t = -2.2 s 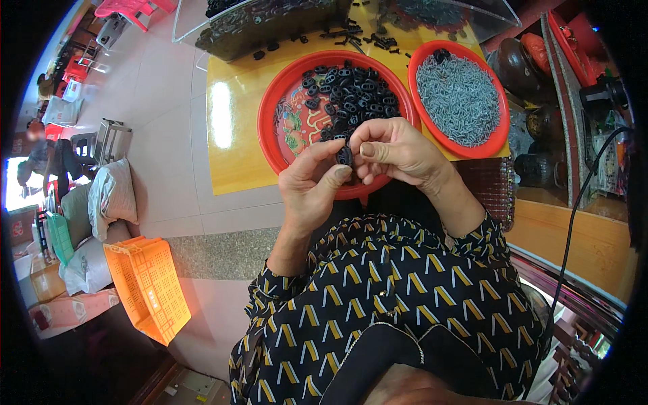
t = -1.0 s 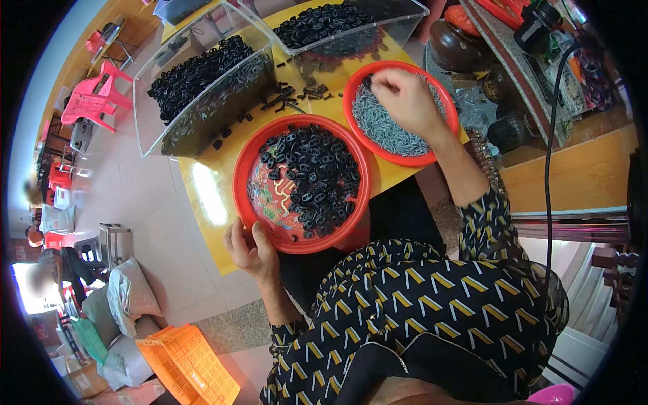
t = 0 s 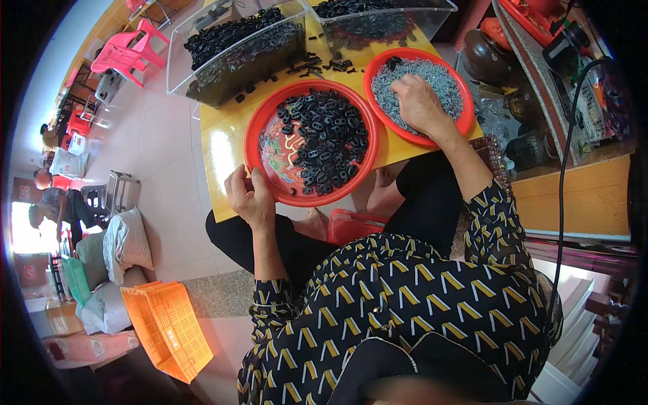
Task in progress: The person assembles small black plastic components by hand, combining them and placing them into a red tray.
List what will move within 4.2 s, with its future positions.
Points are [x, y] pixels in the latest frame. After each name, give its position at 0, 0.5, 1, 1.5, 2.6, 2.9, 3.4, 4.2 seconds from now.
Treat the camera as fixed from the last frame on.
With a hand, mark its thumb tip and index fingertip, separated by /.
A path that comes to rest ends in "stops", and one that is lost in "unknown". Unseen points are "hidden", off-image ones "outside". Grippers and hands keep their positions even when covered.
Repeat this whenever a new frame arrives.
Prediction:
black oval plastic buckle: hidden hidden hidden hidden [307, 151] [340, 181] [319, 177] hidden
left hand: [255, 172]/[244, 167] [258, 171]/[248, 167] [257, 158]/[251, 151] [296, 142]/[298, 131] [300, 151]/[304, 141] [334, 184]/[339, 174] [314, 179]/[317, 167] [322, 154]/[318, 144]
right hand: [401, 93]/[398, 91] [407, 94]/[400, 93] [401, 98]/[397, 97] [400, 96]/[396, 92] [406, 84]/[403, 79] [345, 109]/[342, 105] [285, 134]/[280, 134] [350, 123]/[348, 123]

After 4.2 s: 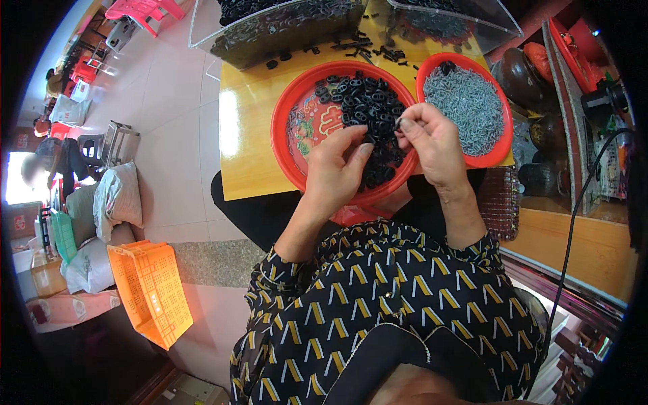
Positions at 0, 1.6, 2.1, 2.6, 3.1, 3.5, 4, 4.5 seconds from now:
small black plastic insert: [399, 124] [392, 145] [392, 144] [380, 144] [366, 144] [350, 151] [351, 154] [353, 160]
left hand: [363, 148]/[360, 135] [302, 130]/[304, 114] [302, 129]/[304, 112] [300, 132]/[307, 120] [303, 132]/[304, 129] [326, 151]/[325, 137] [337, 157]/[334, 145] [344, 161]/[342, 154]
right hand: [402, 124]/[399, 122] [396, 144]/[392, 140] [395, 142]/[392, 140] [383, 148]/[375, 142] [372, 145]/[366, 139] [355, 156]/[351, 146] [356, 158]/[355, 152] [358, 165]/[357, 158]

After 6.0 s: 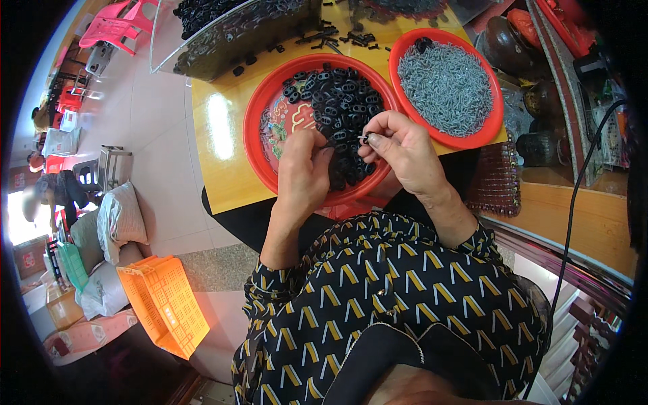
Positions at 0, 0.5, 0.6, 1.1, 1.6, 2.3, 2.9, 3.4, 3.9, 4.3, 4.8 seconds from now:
small black plastic insert: [364, 139] [339, 150] [339, 151] [338, 153] [345, 155] [341, 159] hidden hidden hidden hidden hidden
black oval plastic buckle: hidden [331, 156] [332, 157] [323, 155] [321, 161] [330, 164] [334, 165] [340, 168] [336, 156] [332, 159] hidden
left hand: [327, 153]/[324, 143] [329, 164]/[328, 144] [330, 165]/[329, 146] [315, 161]/[321, 142] [322, 171]/[320, 146] [332, 175]/[327, 151] [336, 175]/[334, 153] [339, 178]/[339, 158] [338, 166]/[335, 143] [333, 173]/[325, 146] [315, 186]/[310, 172]
right hand: [370, 136]/[366, 134] [346, 148]/[340, 143] [345, 150]/[339, 145] [343, 154]/[338, 147] [347, 159]/[345, 150] [344, 166]/[344, 157] [346, 158]/[339, 153] [348, 165]/[342, 157] [346, 153]/[339, 147] [339, 153]/[341, 159] [394, 36]/[391, 37]

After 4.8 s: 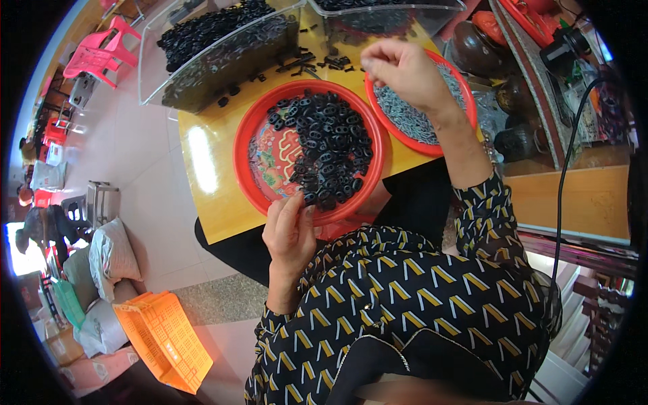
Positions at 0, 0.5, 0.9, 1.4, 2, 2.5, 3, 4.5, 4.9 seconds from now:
left hand: [307, 209]/[302, 195] [306, 207]/[304, 197] [263, 179]/[262, 171] [267, 160]/[265, 152] [255, 158]/[253, 155] [259, 176]/[260, 169] [273, 184]/[268, 186] [298, 189]/[297, 180] [299, 187]/[294, 179]
right hand: [369, 58]/[366, 59] [401, 102]/[400, 98] [400, 101]/[400, 98] [383, 123]/[384, 117] [306, 161]/[300, 156] [308, 165]/[302, 161] [306, 163]/[302, 159] [321, 187]/[319, 183] [319, 184]/[317, 180]

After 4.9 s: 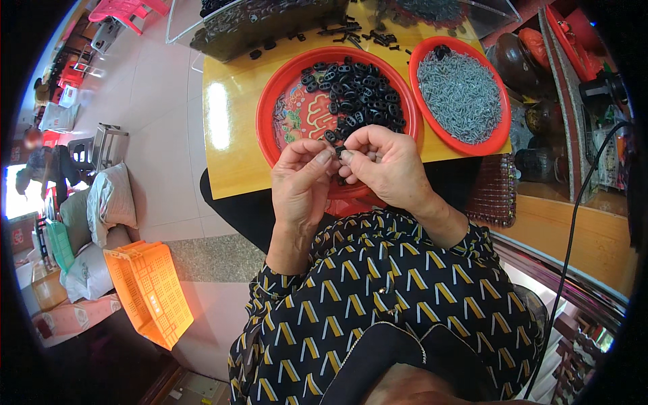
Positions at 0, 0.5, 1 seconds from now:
left hand: [323, 155]/[319, 145] [327, 155]/[322, 145] [335, 156]/[332, 148]

